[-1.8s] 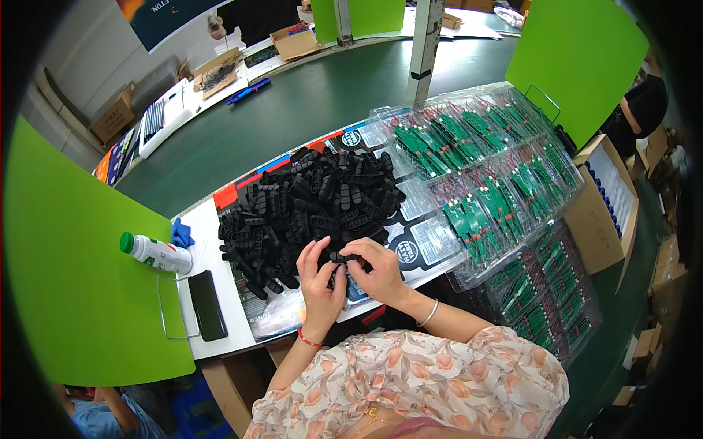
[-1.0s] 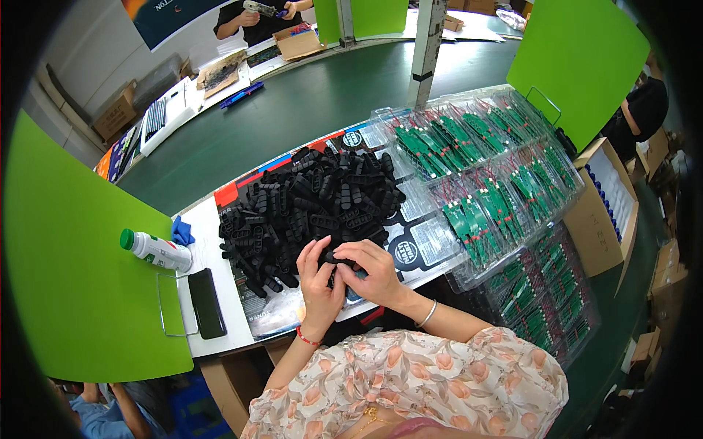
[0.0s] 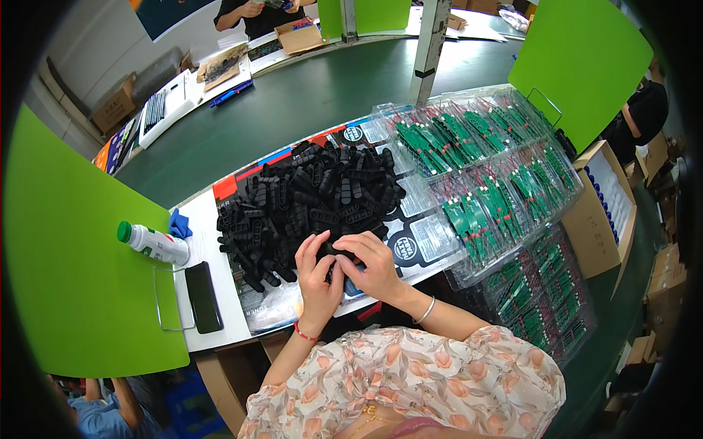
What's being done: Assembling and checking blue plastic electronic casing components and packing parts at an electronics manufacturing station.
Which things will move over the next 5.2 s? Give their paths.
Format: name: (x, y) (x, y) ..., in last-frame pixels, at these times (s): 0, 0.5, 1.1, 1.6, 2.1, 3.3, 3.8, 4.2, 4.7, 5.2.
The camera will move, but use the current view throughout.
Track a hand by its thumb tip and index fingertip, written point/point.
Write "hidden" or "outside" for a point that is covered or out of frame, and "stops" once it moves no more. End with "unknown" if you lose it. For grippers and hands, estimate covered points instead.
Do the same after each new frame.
left hand: (339, 263)/(336, 258) (339, 262)/(338, 252) (337, 263)/(330, 256) (332, 260)/(330, 257) stops

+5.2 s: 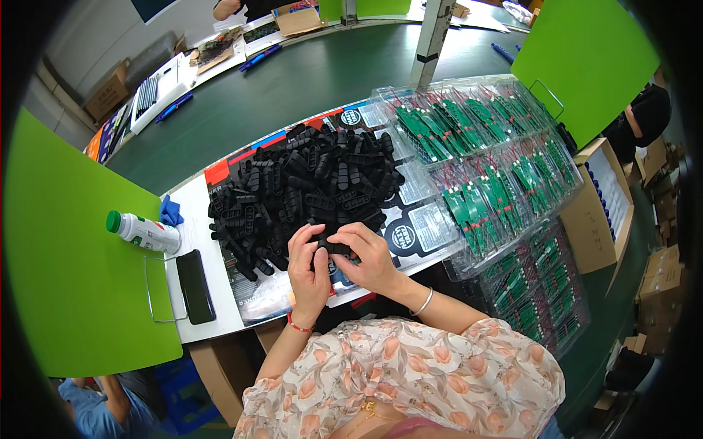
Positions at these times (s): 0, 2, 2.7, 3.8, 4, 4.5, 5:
left hand: (322, 248)/(324, 250) (321, 247)/(323, 245) (323, 246)/(322, 232) (326, 255)/(320, 251) stops
right hand: (336, 255)/(332, 238) (333, 253)/(329, 236) (339, 243)/(340, 226) (335, 256)/(329, 247) stops

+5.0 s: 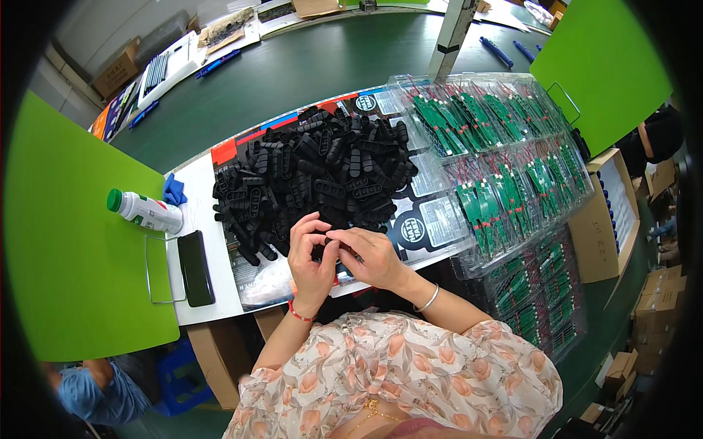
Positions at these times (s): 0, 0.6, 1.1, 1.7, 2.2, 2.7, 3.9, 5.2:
black rubber button strip: (341, 246) (342, 237) (346, 229) stops
left hand: (336, 239)/(329, 243) (340, 240)/(333, 240) (338, 237)/(338, 233) (343, 241)/(341, 232) (340, 239)/(338, 235) stops
right hand: (341, 249)/(332, 232) (345, 243)/(340, 226) (349, 235)/(347, 218) (355, 231)/(353, 220) stops

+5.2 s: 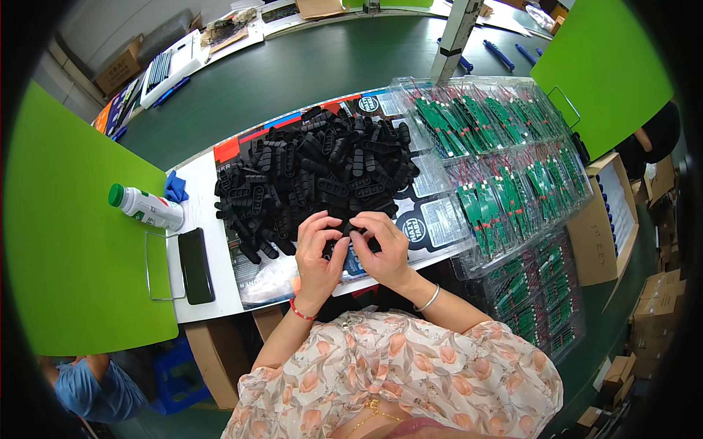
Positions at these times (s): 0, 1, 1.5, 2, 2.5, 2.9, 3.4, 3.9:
black rubber button strip: (353, 229) (352, 229) (352, 229) (351, 228) (353, 230) (408, 220) (409, 231) (411, 230)
blue plastic casing: (462, 61) (462, 61) (462, 61) (462, 61) (462, 61) (462, 61) (462, 61) (459, 39)
left hand: (343, 238)/(339, 237) (345, 238)/(340, 239) (345, 238)/(340, 240) (345, 238)/(339, 239) (339, 235)/(337, 233) (349, 143)/(348, 140) (400, 63)/(408, 56) (415, 66)/(413, 64)
right hand: (354, 233)/(355, 219) (354, 231)/(355, 219) (354, 231)/(355, 219) (354, 230)/(355, 220) (355, 231)/(357, 220) (397, 216)/(399, 204) (393, 225)/(398, 209) (391, 225)/(400, 207)

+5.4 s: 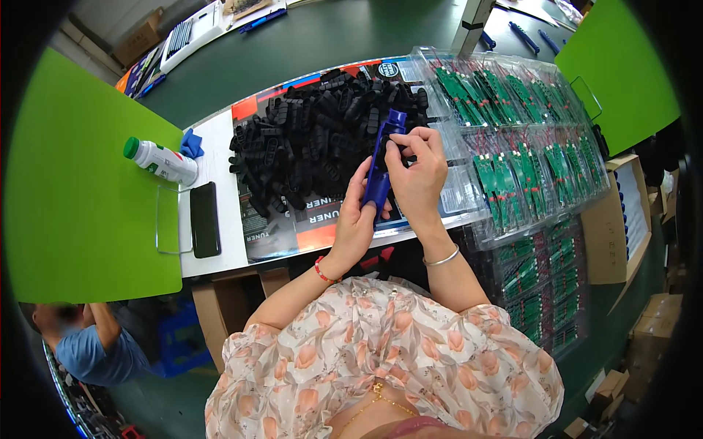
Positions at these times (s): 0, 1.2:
left hand: (374, 205)/(370, 158) (357, 185)/(364, 163)
right hand: (391, 145)/(395, 140) (459, 148)/(465, 134)

